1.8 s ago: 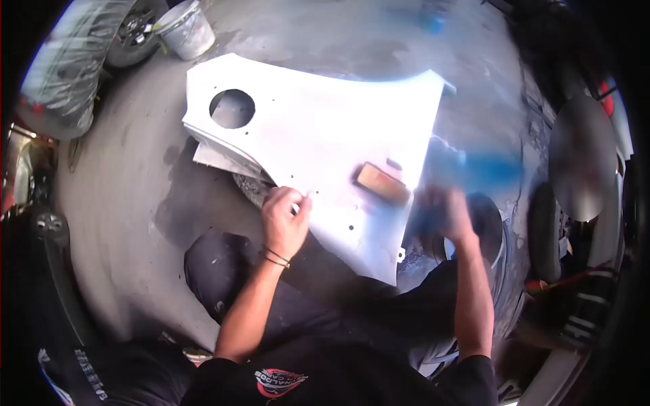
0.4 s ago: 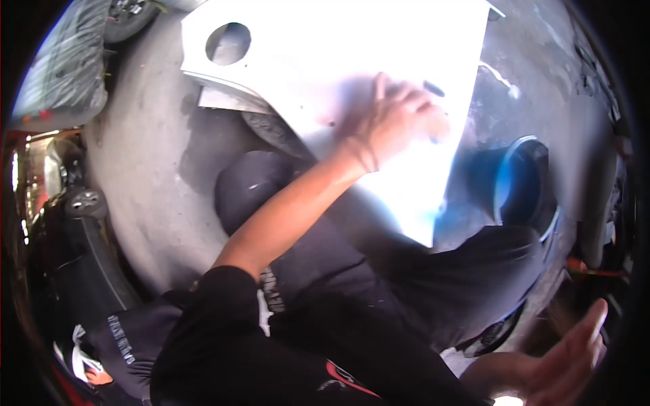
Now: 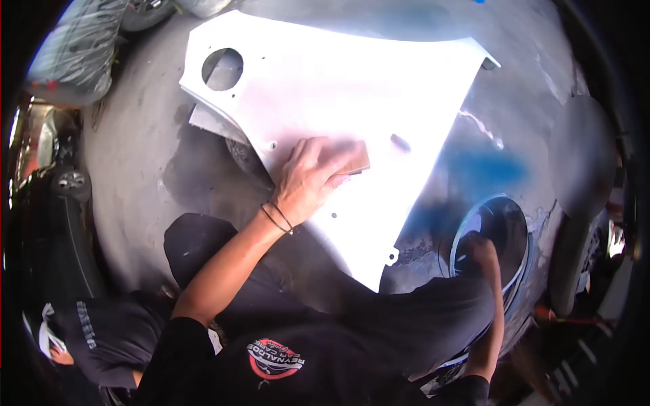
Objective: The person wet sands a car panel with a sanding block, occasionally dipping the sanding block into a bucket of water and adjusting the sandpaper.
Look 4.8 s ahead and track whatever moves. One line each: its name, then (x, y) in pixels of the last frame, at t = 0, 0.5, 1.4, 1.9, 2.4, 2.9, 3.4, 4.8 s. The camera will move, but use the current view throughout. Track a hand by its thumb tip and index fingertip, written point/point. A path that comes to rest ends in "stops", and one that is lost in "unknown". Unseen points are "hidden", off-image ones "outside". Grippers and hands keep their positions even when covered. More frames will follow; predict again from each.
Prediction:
tan sanding block with sandpaper: (345, 158) (365, 182) (285, 65) (323, 59) (336, 80) (363, 88) (394, 84) (278, 58)
left hand: (343, 181)/(356, 152) (367, 188)/(376, 163) (298, 76)/(302, 62) (342, 69)/(347, 62) (351, 89)/(352, 75) (367, 89)/(373, 80) (409, 96)/(415, 89) (290, 64)/(296, 53)
right hand: (474, 236)/(474, 240) (416, 163)/(420, 178) (407, 151)/(413, 133) (414, 151)/(421, 128) (402, 152)/(424, 130) (405, 151)/(432, 134) (427, 140)/(424, 145) (404, 153)/(432, 138)

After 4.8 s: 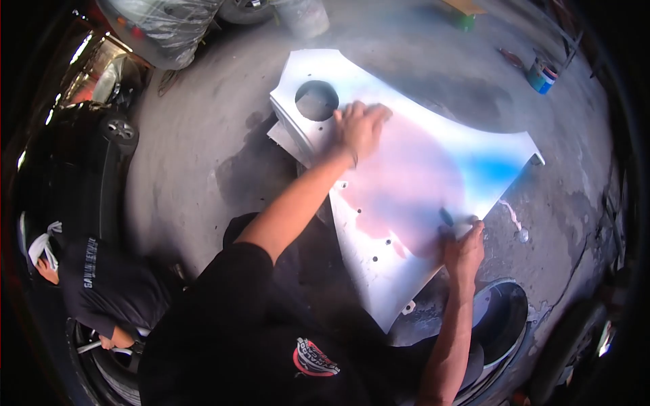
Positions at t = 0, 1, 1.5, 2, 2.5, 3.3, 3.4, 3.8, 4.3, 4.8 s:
tan sanding block with sandpaper: (370, 114) (379, 116) (427, 177) (444, 182) (469, 179) (373, 96) (397, 114) (356, 102) (352, 114) (393, 148)
left hand: (379, 123)/(386, 115) (389, 130)/(395, 122) (434, 184)/(445, 171) (452, 193)/(461, 189) (475, 196)/(483, 190) (394, 107)/(396, 104) (417, 129)/(420, 123) (375, 114)/(378, 107) (371, 130)/(373, 113) (401, 164)/(406, 149)
right hand: (446, 227)/(471, 220) (451, 226)/(471, 220) (450, 224)/(463, 223) (457, 232)/(461, 226) (468, 223)/(460, 228) (450, 230)/(460, 225) (450, 230)/(460, 224) stops

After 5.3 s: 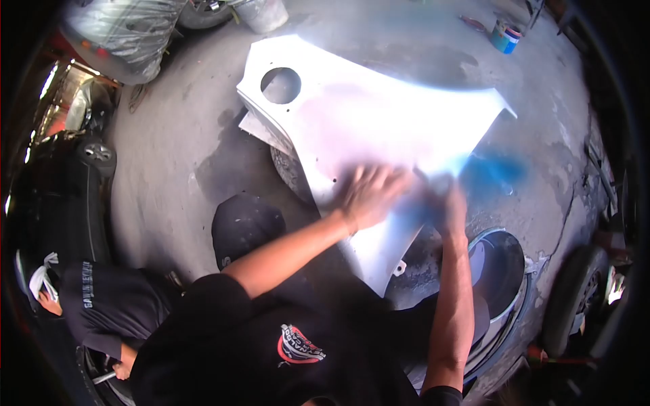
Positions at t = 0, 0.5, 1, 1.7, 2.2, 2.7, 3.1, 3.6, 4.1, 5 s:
tan sanding block with sandpaper: (391, 179) (411, 168) (405, 175) (432, 171) (381, 196) (396, 163) (371, 177) (331, 175) (340, 135) (370, 170)
left hand: (396, 188)/(407, 173) (420, 180)/(429, 169) (409, 190)/(420, 172) (432, 186)/(444, 175) (390, 201)/(406, 190) (368, 162)/(365, 142) (289, 146)/(284, 148) (300, 155)/(314, 170) (292, 146)/(295, 151) (362, 179)/(375, 165)
right hand: (430, 185)/(437, 182) (436, 193)/(446, 179) (434, 191)/(440, 184) (446, 191)/(452, 182) (446, 186)/(450, 180) (391, 178)/(410, 167) (378, 194)/(376, 177) (343, 180)/(336, 167) (345, 132)/(353, 118) (364, 196)/(378, 176)

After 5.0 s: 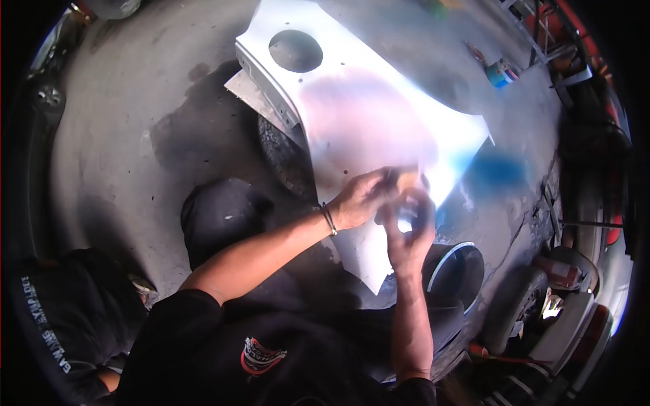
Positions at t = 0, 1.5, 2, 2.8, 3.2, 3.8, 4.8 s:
tan sanding block with sandpaper: (405, 183) (411, 187) (390, 184) (342, 137) (341, 112) (376, 153) (311, 79)
left hand: (398, 190)/(405, 177) (395, 180)/(414, 167) (378, 178)/(399, 163) (308, 140)/(316, 143) (308, 139)/(317, 144) (311, 141)/(322, 143) (311, 142)/(322, 148)
right hand: (395, 208)/(412, 190) (399, 205)/(417, 185) (382, 205)/(395, 188) (349, 159)/(348, 142) (351, 138)/(350, 122) (383, 167)/(376, 148) (311, 93)/(303, 78)

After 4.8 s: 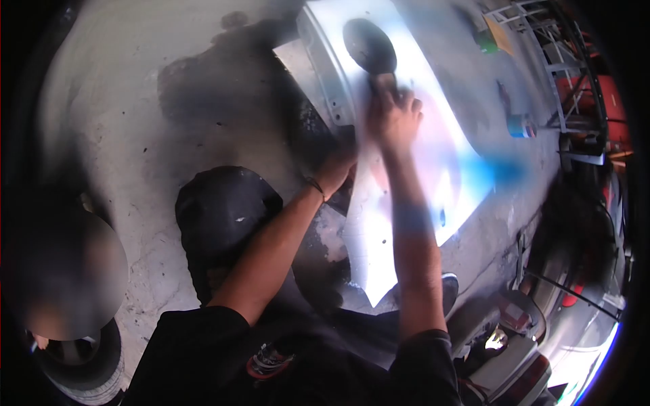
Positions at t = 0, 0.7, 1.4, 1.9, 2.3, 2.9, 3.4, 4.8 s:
tan sanding block with sandpaper: (386, 89) (369, 90) (370, 141) (368, 133) (372, 137) (379, 208) (387, 233) (418, 233)
left hand: (358, 151)/(364, 159) (340, 137)/(362, 152) (336, 132)/(364, 152) (336, 131)/(370, 150) (333, 131)/(369, 151) (357, 143)/(370, 143) (360, 142)/(371, 141) (356, 139)/(357, 146)
right hand: (380, 104)/(378, 85) (367, 107)/(369, 88) (372, 165)/(368, 145) (368, 158)/(364, 139) (370, 164)/(368, 142) (383, 228)/(379, 213) (390, 245)/(391, 233) (420, 246)/(419, 232)

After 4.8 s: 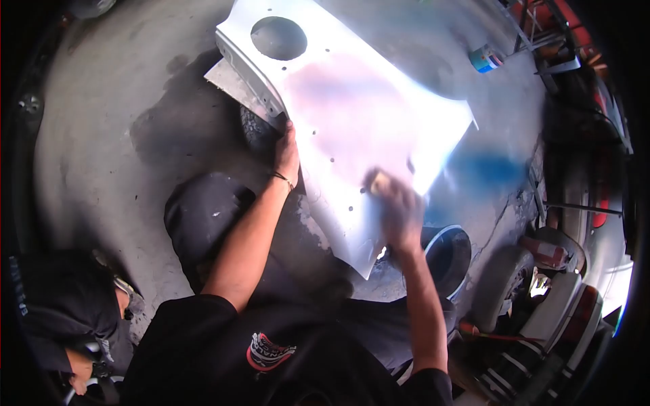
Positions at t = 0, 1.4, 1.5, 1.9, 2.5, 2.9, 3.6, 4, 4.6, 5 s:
tan sanding block with sandpaper: (383, 187) (351, 130) (348, 129) (322, 102) (313, 71) (313, 73) (309, 66) (380, 164) (325, 101) (326, 68)
right hand: (391, 200)/(383, 186) (357, 125)/(353, 115) (352, 127)/(346, 117) (331, 116)/(326, 99) (319, 87)/(315, 66) (314, 84)/(313, 64) (319, 82)/(310, 69) (382, 163)/(373, 153) (338, 110)/(331, 97) (336, 80)/(332, 65)

